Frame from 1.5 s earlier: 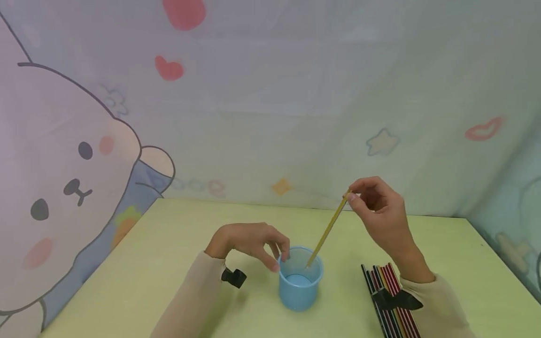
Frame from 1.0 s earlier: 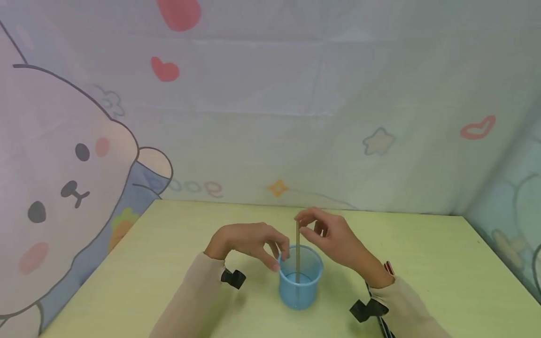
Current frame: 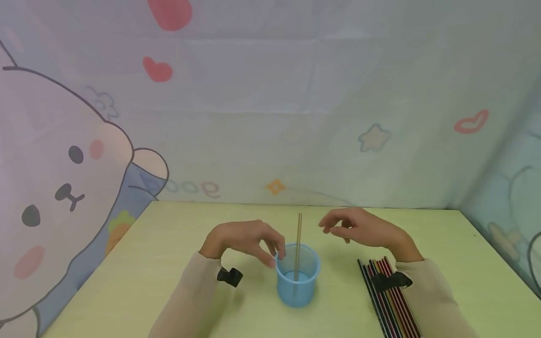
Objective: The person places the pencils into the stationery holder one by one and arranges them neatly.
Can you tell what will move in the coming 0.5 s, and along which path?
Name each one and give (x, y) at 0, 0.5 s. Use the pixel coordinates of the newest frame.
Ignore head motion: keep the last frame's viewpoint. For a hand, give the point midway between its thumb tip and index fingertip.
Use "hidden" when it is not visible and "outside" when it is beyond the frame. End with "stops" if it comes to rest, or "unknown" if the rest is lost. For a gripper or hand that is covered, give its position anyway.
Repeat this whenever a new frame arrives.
right hand: (320, 226) (349, 244)

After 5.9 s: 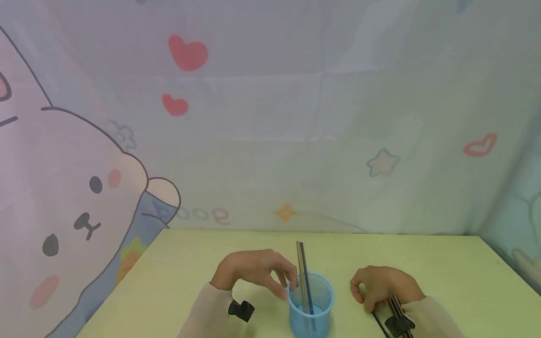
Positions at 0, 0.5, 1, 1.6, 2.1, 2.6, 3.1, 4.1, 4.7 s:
dark striped pencil: (382, 328) (361, 300) (352, 268) (338, 261) (318, 279) (309, 281) stops
red striped pencil: hidden hidden (400, 320) (400, 320) (400, 320) (400, 320) (400, 320) (394, 326) (376, 328)
right hand: (360, 295) (343, 264) (359, 219) (344, 218) (311, 243) (311, 247) (348, 259) (368, 292) (349, 295)

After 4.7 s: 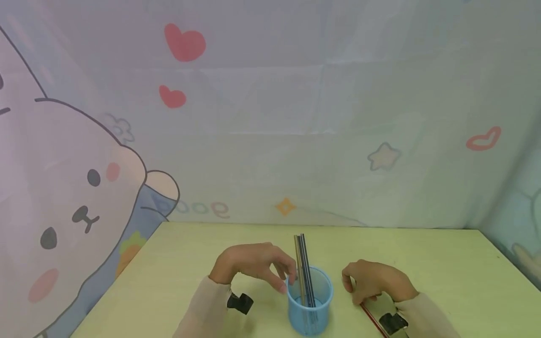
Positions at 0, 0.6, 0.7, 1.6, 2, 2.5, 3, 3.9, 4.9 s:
red striped pencil: (374, 321) (363, 306) (361, 301) (339, 252) (326, 271) (312, 270) stops
dark green striped pencil: hidden hidden hidden hidden hidden hidden (403, 320) (403, 320) (386, 323)
right hand: (349, 289) (338, 264) (340, 258) (353, 213) (322, 231) (311, 238) (335, 241) (372, 268) (358, 286)

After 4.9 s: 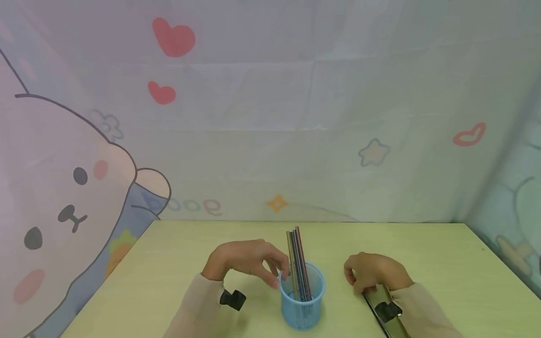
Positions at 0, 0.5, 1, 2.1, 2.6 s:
dark green striped pencil: (376, 315) (360, 299) (346, 280) (318, 270) (305, 267)
right hand: (349, 280) (338, 252) (341, 228) (312, 231) (323, 232)

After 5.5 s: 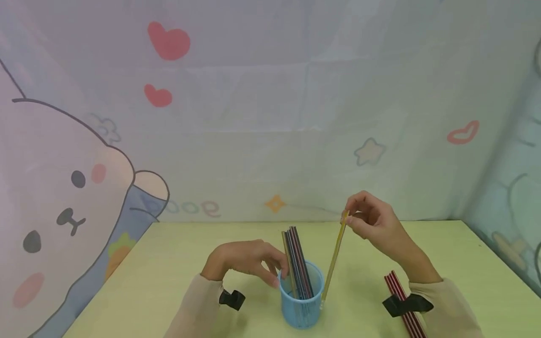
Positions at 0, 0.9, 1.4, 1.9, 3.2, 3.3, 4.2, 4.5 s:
yellow pencil: (335, 259) (310, 267) stops
red striped pencil: (400, 311) (400, 311) (400, 311) (400, 311) (394, 317) (393, 317) (364, 297) (341, 274)
right hand: (340, 213) (304, 232) (318, 236) (350, 249) (365, 275) (365, 275) (344, 241) (344, 224)

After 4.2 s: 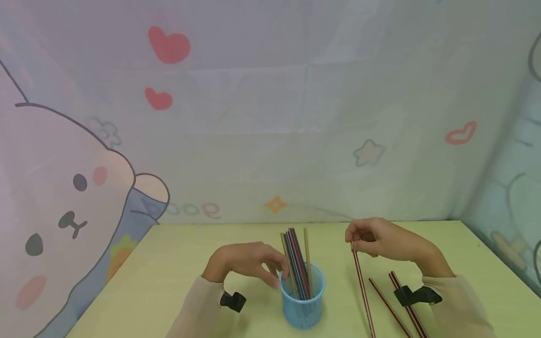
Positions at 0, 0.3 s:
red striped pencil: (363, 294) (341, 272)
right hand: (344, 240) (343, 223)

